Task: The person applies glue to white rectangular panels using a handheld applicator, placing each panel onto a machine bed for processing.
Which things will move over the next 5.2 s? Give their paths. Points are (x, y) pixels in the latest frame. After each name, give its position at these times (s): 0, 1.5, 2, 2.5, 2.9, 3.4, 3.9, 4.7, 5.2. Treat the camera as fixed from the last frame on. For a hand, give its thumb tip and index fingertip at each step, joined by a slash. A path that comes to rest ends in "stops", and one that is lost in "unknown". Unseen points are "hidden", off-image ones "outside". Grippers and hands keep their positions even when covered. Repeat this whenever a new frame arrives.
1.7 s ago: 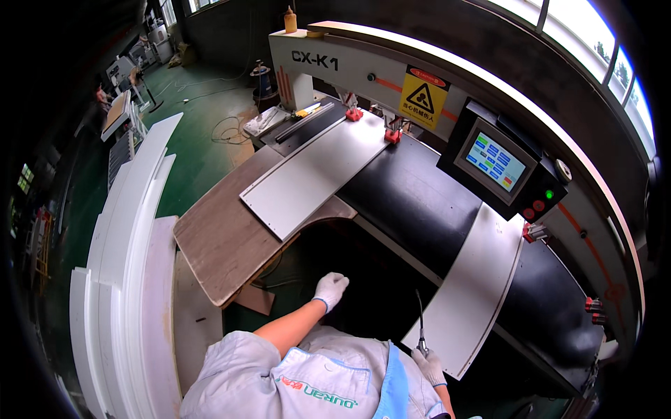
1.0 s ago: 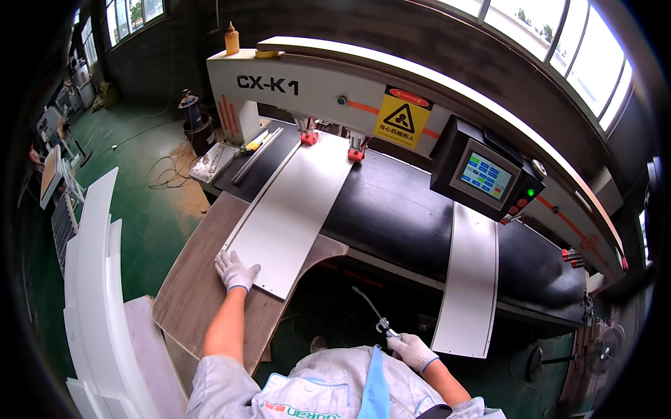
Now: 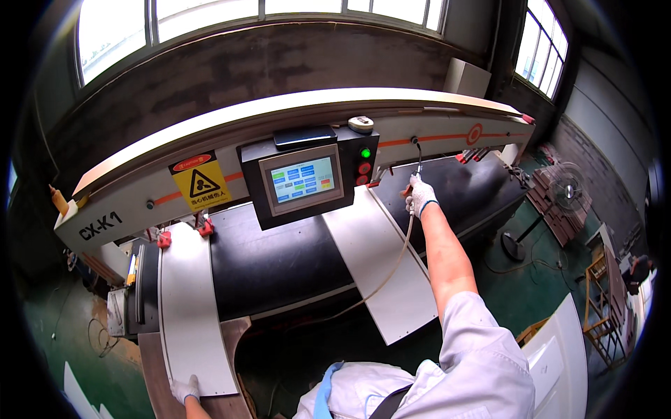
air gun with long curved nozzle: (417, 176) (322, 386) (282, 411) outside hidden hidden (247, 398) (221, 334) (213, 335)
white panel with edge groove: (192, 312) (248, 377) outside outside outside stops
white panel with center groove: hidden hidden hidden hidden hidden hidden outside (197, 314) (194, 309)
left hand: (198, 379)/(177, 381) outside outside unknown
right hand: (415, 175)/(411, 186) (334, 391)/(347, 393) (290, 407)/(304, 405) outside unknown

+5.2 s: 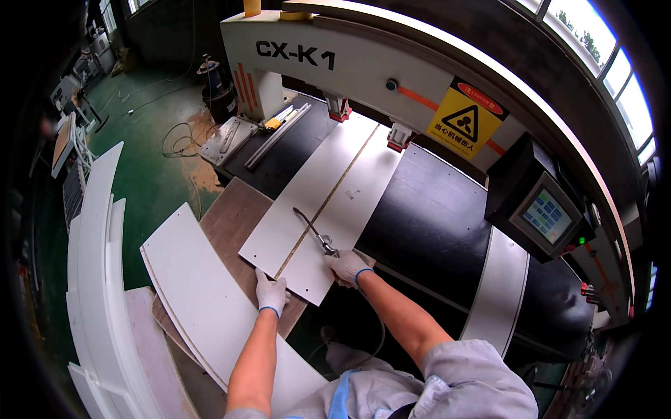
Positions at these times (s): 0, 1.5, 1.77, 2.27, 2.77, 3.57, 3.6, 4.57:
air gun with long curved nozzle: (326, 244) (358, 339) (366, 298) (377, 213) (373, 136) (478, 393) (471, 397) (488, 355)
white panel with edge groove: (210, 304) (222, 346) (221, 337) stops
white panel with edge groove: (498, 293) (498, 293) (498, 293) (498, 293) (498, 293) (498, 293) (498, 293) (448, 335)
left hand: (285, 282)/(260, 268) (242, 398)/(252, 395) (243, 388)/(253, 383) (261, 406)/(272, 401) (268, 399)/(282, 397) (311, 411)/(307, 415) (319, 409)/(316, 413) (402, 417)/(391, 408)
right hand: (329, 258)/(337, 270) (353, 347)/(353, 353) (359, 308)/(360, 314) (372, 217)/(367, 231) (362, 138)/(356, 149) (474, 395)/(466, 403) (468, 400)/(462, 409) (484, 355)/(474, 366)

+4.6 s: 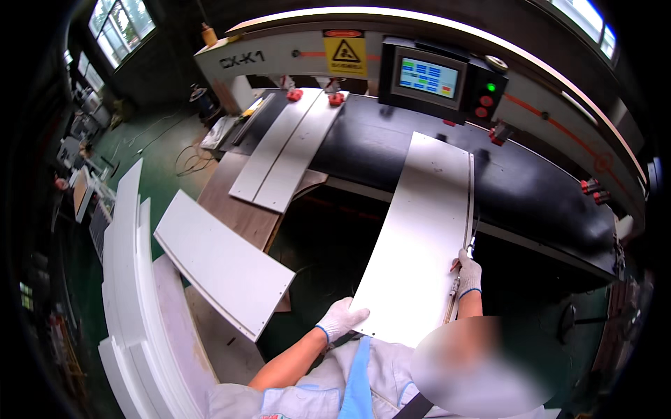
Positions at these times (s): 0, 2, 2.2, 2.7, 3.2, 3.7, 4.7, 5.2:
air gun with long curved nozzle: (470, 249) (179, 337) (182, 341) (271, 270) (511, 307) (486, 300) (464, 253) (466, 253)
white panel with edge groove: (419, 236) (212, 252) stops
white panel with center groove: (142, 382) outside outside (199, 362) (413, 242) (486, 222) (478, 194) (478, 196)
left hand: (373, 311)/(365, 308) (189, 383)/(184, 389) (201, 403)/(195, 414) (222, 383)/(220, 372) (371, 239)/(377, 236) (445, 282)/(445, 288) (430, 240)/(426, 250) (430, 241)/(426, 251)
right hand: (465, 250)/(458, 265) (186, 339)/(194, 345) (189, 344)/(197, 348) (279, 285)/(286, 293) (499, 320)/(492, 325) (474, 305)/(469, 312) (458, 255)/(452, 267) (458, 256)/(452, 266)

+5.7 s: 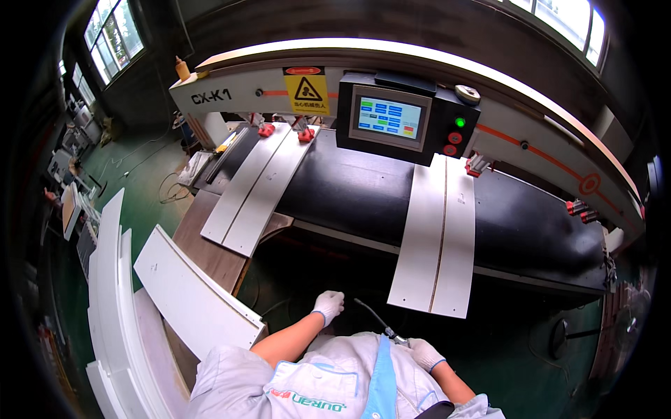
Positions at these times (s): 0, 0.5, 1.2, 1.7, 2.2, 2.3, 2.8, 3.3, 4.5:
air gun with long curved nozzle: (390, 333) (388, 304) (515, 197) (502, 192) (348, 233) (344, 216) (373, 217) (308, 279) (324, 273)
white panel with center groove: (255, 186) (255, 186) (262, 187) (256, 185) (237, 239) (234, 246) (264, 224) (274, 202) (249, 189)
left hand: (346, 294)/(347, 299) (289, 292)/(292, 295) (248, 252)/(260, 255) (255, 252)/(268, 254) (205, 323)/(208, 319) (197, 307)/(200, 301) (232, 258)/(236, 251) (299, 278)/(304, 272) (261, 271)/(249, 245)
right hand: (405, 339)/(408, 346) (394, 322)/(400, 332) (509, 200)/(503, 210) (496, 201)/(493, 212) (353, 243)/(362, 255) (344, 226)/(351, 239) (370, 230)/(372, 241) (312, 292)/(314, 302) (321, 282)/(324, 291)

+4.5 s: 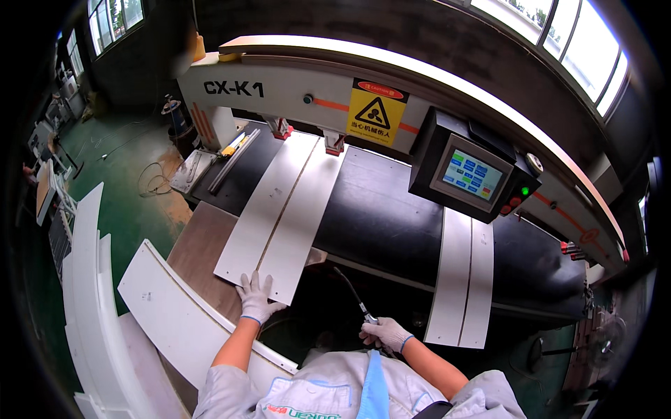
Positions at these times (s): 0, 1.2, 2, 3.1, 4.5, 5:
air gun with long curved nozzle: (368, 316) (407, 327) (461, 335) (451, 338) (422, 385) (443, 385)
white panel with center groove: (281, 215) (292, 206) (310, 210) (321, 223) (341, 228) (341, 228)
left hand: (288, 307)/(271, 276) (275, 301)/(261, 267) (268, 298)/(255, 263) (281, 307)/(260, 277) (326, 115)/(308, 105) (355, 185)/(354, 187)
right hand: (367, 326)/(367, 334) (408, 338)/(410, 347) (454, 342)/(445, 349) (448, 346)/(441, 356) (415, 395)/(411, 401) (435, 396)/(428, 404)

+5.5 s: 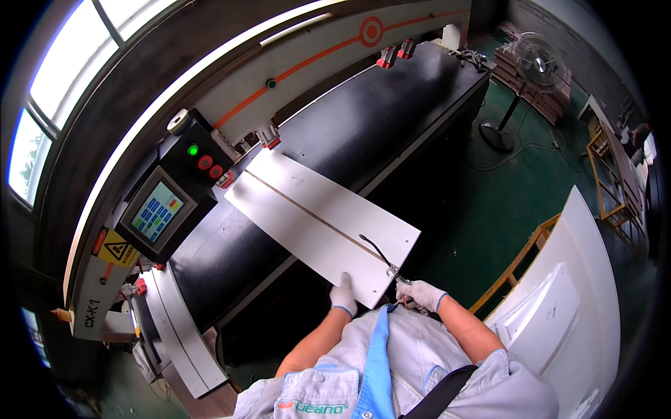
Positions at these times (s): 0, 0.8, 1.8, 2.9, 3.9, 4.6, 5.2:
air gun with long curved nozzle: (394, 272) (389, 169) (372, 238) (381, 246) (305, 312) (299, 323) (300, 327)
white panel with center groove: (176, 333) (176, 333) (176, 333) (176, 333) (168, 356) (165, 356) (162, 354)
white panel with center groove: (320, 222) (301, 228) stops
left hand: (352, 274)/(356, 276) (265, 304)/(268, 298) (324, 302)/(330, 305) (325, 328)/(335, 331) (234, 368)/(246, 362) stops
right hand: (403, 286)/(404, 299) (388, 177)/(391, 191) (371, 239)/(378, 254) (388, 260)/(396, 264) (314, 319)/(327, 316) (308, 326)/(318, 324) (308, 331)/(319, 326)

